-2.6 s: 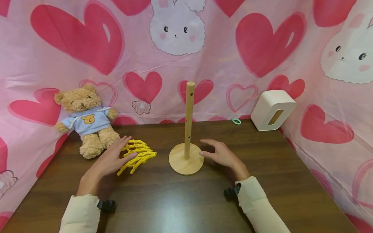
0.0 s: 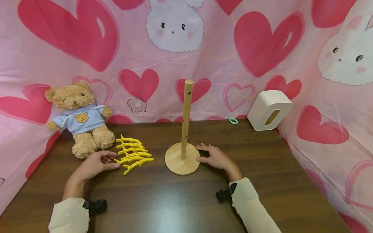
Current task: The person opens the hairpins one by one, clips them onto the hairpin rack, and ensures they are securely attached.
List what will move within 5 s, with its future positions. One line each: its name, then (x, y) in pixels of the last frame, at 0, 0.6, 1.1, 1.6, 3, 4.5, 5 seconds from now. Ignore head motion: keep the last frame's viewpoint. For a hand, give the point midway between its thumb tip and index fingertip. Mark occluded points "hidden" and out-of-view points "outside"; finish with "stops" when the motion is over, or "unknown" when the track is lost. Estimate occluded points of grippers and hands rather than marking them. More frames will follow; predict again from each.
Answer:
yellow hair clip: (128, 160) (128, 159) (127, 154) (136, 141) (151, 131) (177, 129) (181, 128)
left hand: (116, 162) (115, 164) (114, 154) (122, 143) (141, 136) (166, 132) (170, 131)

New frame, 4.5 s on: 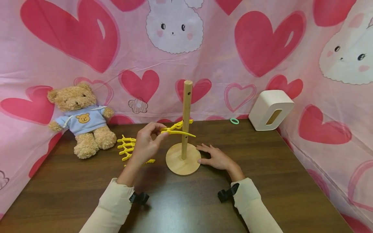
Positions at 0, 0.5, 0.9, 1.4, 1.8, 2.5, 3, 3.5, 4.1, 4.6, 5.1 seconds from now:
left hand: (166, 132) (170, 131) (171, 131) (171, 129) (170, 128) (159, 129) (149, 131) (134, 136) (127, 149) (125, 161) (126, 168)

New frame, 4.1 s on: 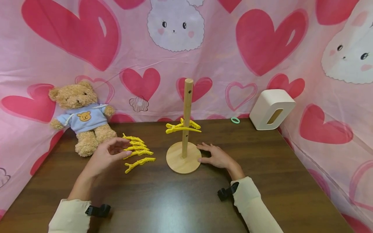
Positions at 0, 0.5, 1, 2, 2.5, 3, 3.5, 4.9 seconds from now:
yellow hair clip: (139, 162) (139, 162) (139, 162) (140, 161) (140, 160) (143, 154) (144, 144) (148, 119)
left hand: (128, 147) (125, 159) (127, 166) (128, 169) (128, 167) (128, 155) (129, 143) (133, 123)

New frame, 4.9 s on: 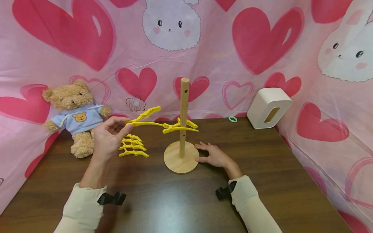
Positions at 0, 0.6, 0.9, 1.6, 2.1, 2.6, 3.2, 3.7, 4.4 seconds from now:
yellow hair clip: (145, 119) (162, 122) (168, 121) (177, 122) stops
left hand: (129, 123) (147, 124) (155, 123) (165, 123) (168, 123) (166, 123) (165, 123) (163, 124) (149, 125)

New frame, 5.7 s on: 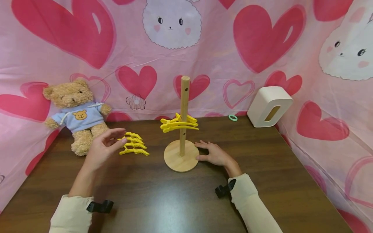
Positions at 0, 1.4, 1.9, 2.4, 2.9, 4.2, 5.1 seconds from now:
yellow hair clip: (134, 151) (134, 151) (133, 151) (133, 151) (133, 151) (137, 152) (136, 134)
left hand: (123, 135) (123, 154) (124, 157) (121, 154) (121, 155) (123, 155) (121, 137)

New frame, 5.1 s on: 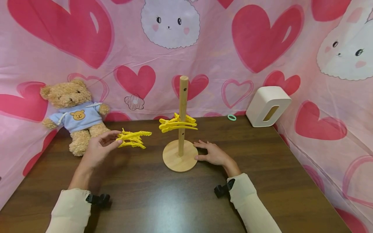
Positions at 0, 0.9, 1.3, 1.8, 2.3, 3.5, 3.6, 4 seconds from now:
yellow hair clip: (134, 135) (137, 119) (146, 119) (160, 117) (168, 117) (177, 117) stops
left hand: (120, 137) (122, 124) (132, 123) (146, 120) (155, 120) (165, 119) stops

